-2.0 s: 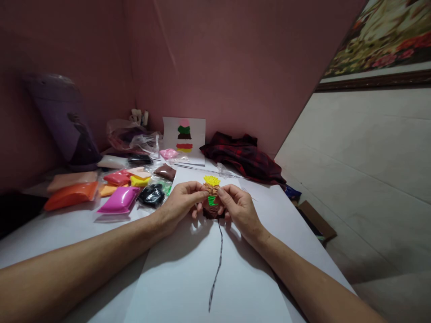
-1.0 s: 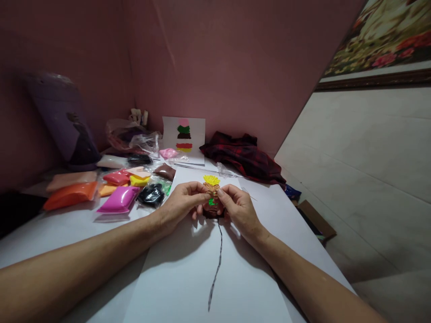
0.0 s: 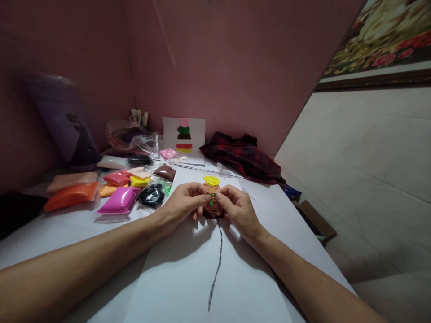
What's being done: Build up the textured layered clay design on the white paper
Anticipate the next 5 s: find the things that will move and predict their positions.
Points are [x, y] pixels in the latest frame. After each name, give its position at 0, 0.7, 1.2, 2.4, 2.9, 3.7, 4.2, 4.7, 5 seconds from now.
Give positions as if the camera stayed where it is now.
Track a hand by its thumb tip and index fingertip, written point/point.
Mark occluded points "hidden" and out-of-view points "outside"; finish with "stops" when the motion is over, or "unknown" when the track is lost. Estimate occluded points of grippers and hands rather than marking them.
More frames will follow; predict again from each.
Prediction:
left hand: [215, 196]/[208, 199] [215, 197]/[209, 199] [217, 200]/[209, 202] [217, 200]/[211, 201] [214, 198]/[209, 201] [215, 199]/[210, 201] [217, 202]/[211, 202] stops
right hand: [215, 193]/[217, 200] [215, 194]/[215, 198] [213, 196]/[214, 198] [215, 192]/[216, 197] [216, 189]/[215, 196] [213, 197]/[214, 188] [213, 197]/[215, 192] stops

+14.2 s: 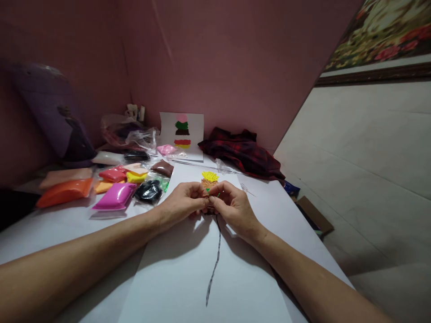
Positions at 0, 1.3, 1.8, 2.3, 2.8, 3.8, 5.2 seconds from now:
right hand: [211, 198]/[209, 196] [213, 200]/[208, 198] [214, 200]/[208, 198] [211, 196]/[210, 194] [212, 189]/[211, 191] [210, 196]/[212, 189] [210, 194]/[212, 190]

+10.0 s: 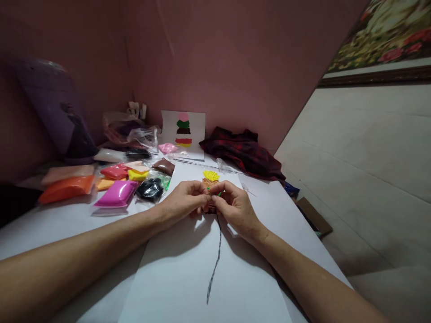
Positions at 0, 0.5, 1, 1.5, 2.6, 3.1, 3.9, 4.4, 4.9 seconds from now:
right hand: [212, 197]/[210, 194] [213, 197]/[209, 194] [213, 198]/[210, 194] [212, 197]/[210, 195] [212, 198]/[209, 194] [212, 198]/[210, 196] [217, 185]/[212, 190] [212, 194]/[214, 188] [213, 194]/[213, 188]

